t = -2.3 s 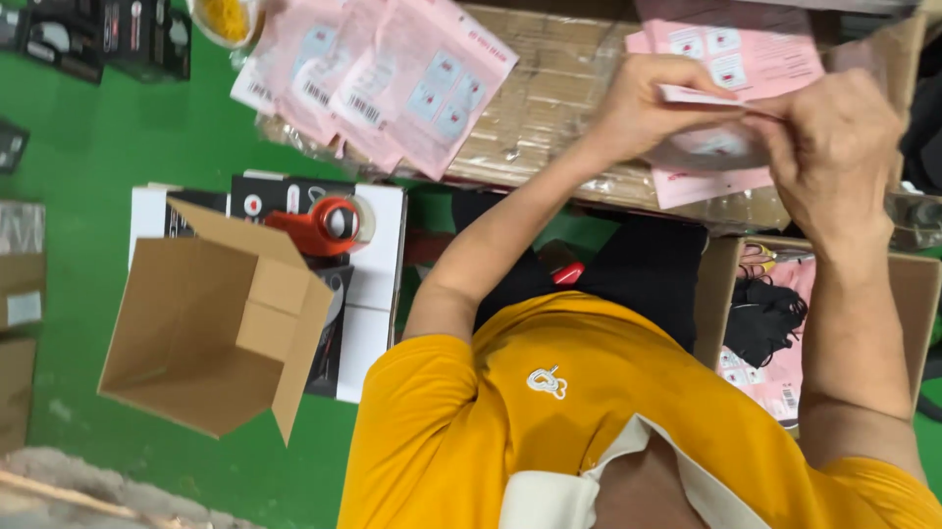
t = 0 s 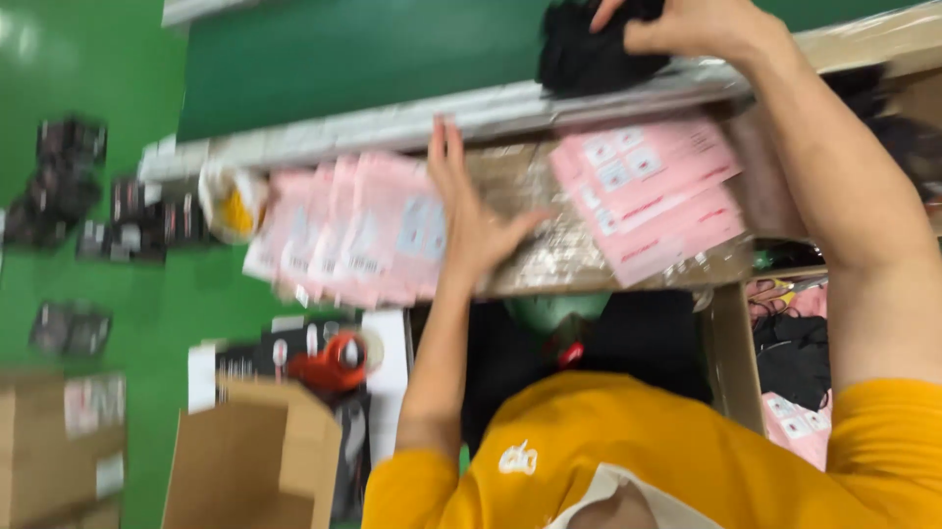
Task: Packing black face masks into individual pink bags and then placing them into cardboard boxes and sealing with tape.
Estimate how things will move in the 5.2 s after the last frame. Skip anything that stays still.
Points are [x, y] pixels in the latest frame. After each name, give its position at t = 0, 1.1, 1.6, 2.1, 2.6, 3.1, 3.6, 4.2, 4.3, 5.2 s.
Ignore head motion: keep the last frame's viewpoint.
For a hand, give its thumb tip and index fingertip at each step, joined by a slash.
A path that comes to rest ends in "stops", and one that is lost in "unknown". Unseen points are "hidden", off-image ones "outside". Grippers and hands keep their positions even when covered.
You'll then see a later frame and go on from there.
stack of black masks: hidden [511, 226] [702, 250] [527, 210] [521, 219] [648, 185] [858, 171] [706, 173] [712, 186] hidden
pink mask bag: [648, 165] [648, 165] [648, 165] [648, 165] [648, 165] [648, 165] [685, 128] [658, 238] [657, 223] [601, 231]
left hand: [546, 207]/[453, 130] [507, 257]/[451, 209] [442, 247]/[437, 215] [435, 248]/[499, 211] [529, 239]/[499, 198] [613, 185]/[600, 168] [707, 154]/[711, 150] [691, 173]/[678, 111] [700, 188]/[696, 129] [623, 212]/[624, 197]

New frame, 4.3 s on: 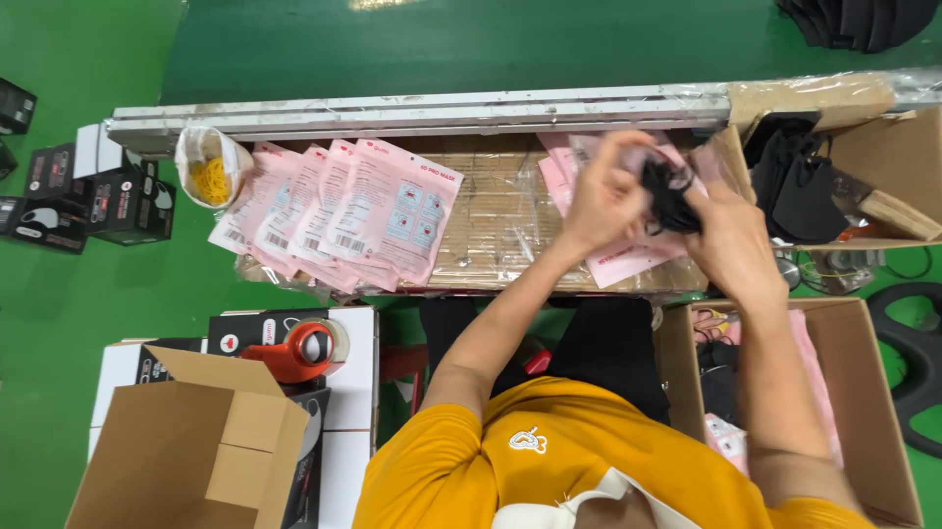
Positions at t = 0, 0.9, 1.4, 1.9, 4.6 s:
pink mask bag: [626, 220] [559, 233] [501, 257] [436, 215] [211, 504]
bunch of filled pink bags: [277, 206] [277, 206] [277, 206] [277, 206] [327, 231]
left hand: [662, 192]/[658, 139] [596, 210]/[597, 196] [559, 221]/[550, 210] [409, 157]/[409, 149] [278, 216]/[271, 228]
right hand: [702, 222]/[697, 198] [625, 215]/[639, 209] [567, 218]/[578, 216] [477, 232]/[489, 185] [378, 289]/[371, 224]

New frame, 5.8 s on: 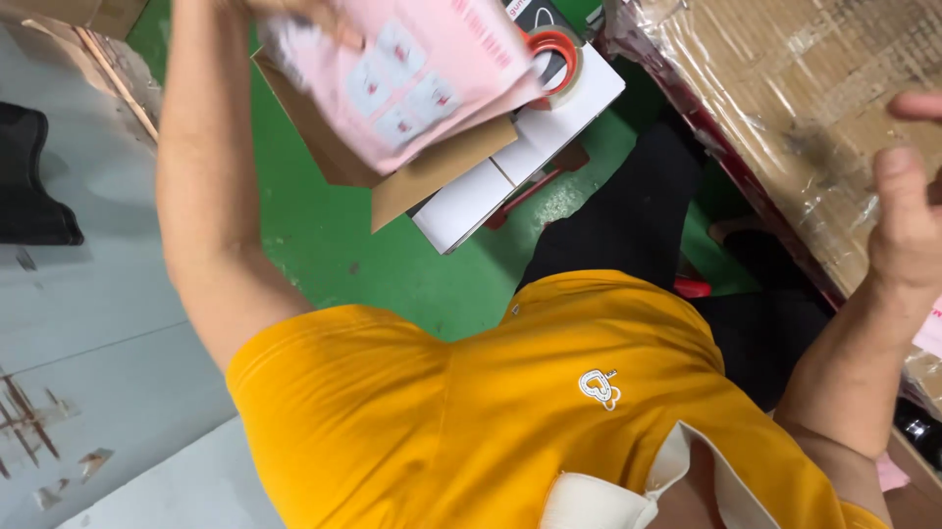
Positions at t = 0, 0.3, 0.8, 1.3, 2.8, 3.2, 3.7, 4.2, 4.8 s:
bunch of filled pink bags: [405, 73] [440, 56] hidden hidden [422, 94] stops
left hand: [361, 52]/[364, 29] [515, 51]/[541, 17] [516, 47]/[553, 25] outside outside [810, 87]/[841, 32] [819, 44]/[915, 89] [915, 191]/[941, 119] outside
right hand: [881, 157]/[903, 124] [785, 163]/[851, 118] unknown

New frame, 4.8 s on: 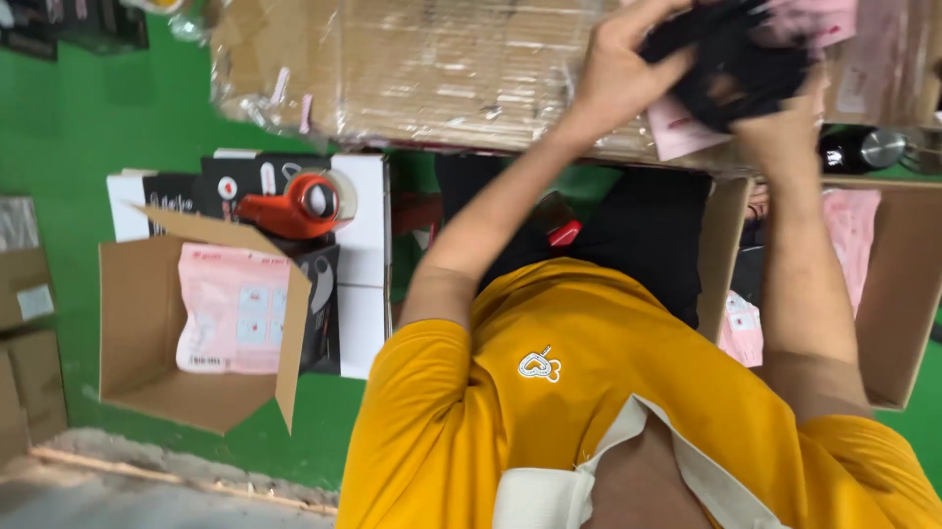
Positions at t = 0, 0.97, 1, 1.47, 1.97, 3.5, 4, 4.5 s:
stack of black masks: [732, 62] [859, 25] [852, 22] [780, 118] hidden hidden hidden hidden
pink mask bag: [817, 21] [735, 11] [721, 19] [758, 126] [734, 110] hidden [361, 38] [361, 38]
left hand: [711, 73]/[710, 44] [794, 29]/outside [797, 39]/outside [763, 99]/[789, 11] [736, 88]/[743, 68] unknown
right hand: [724, 83]/[767, 30] [855, 44]/[917, 1] [862, 37]/outside [779, 143]/[784, 91] [774, 91]/[778, 78] [560, 90]/[549, 79] [611, 111]/[600, 91] [676, 68]/[687, 47]

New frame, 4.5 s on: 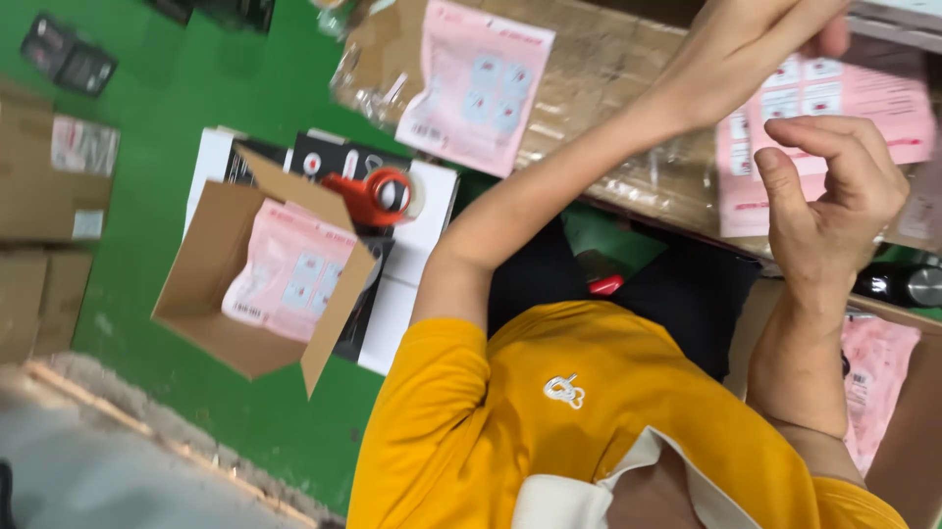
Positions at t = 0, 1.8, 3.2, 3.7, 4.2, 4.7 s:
stack of black masks: hidden hidden [698, 87] [798, 126] outside [912, 299]
left hand: [826, 7]/[843, 41] outside [642, 68]/[651, 49] outside [726, 94]/[734, 35] [735, 279]/[816, 124]
right hand: [765, 152]/[779, 136] outside [691, 135]/[708, 99] [750, 120]/[758, 80] outside [917, 307]/[929, 306]

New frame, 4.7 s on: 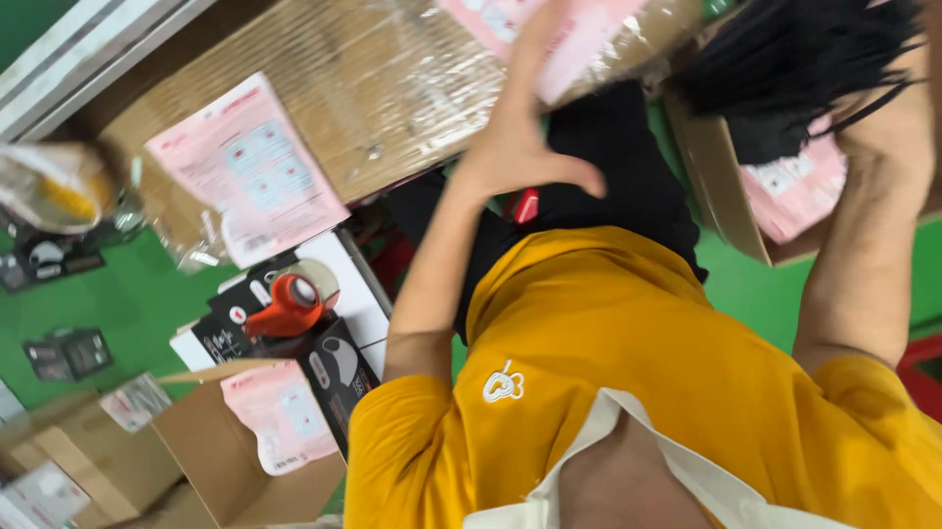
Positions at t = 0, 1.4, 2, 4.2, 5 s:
stack of black masks: [795, 62] [775, 162] [441, 49] [548, 37] [421, 87]
left hand: [602, 188]/[553, 9] [432, 180]/[378, 100] [344, 112]/[401, 45] [528, 60]/[521, 22] [429, 120]/[410, 94]
right hand: [805, 65]/[813, 58] [547, 12]/outside outside unknown

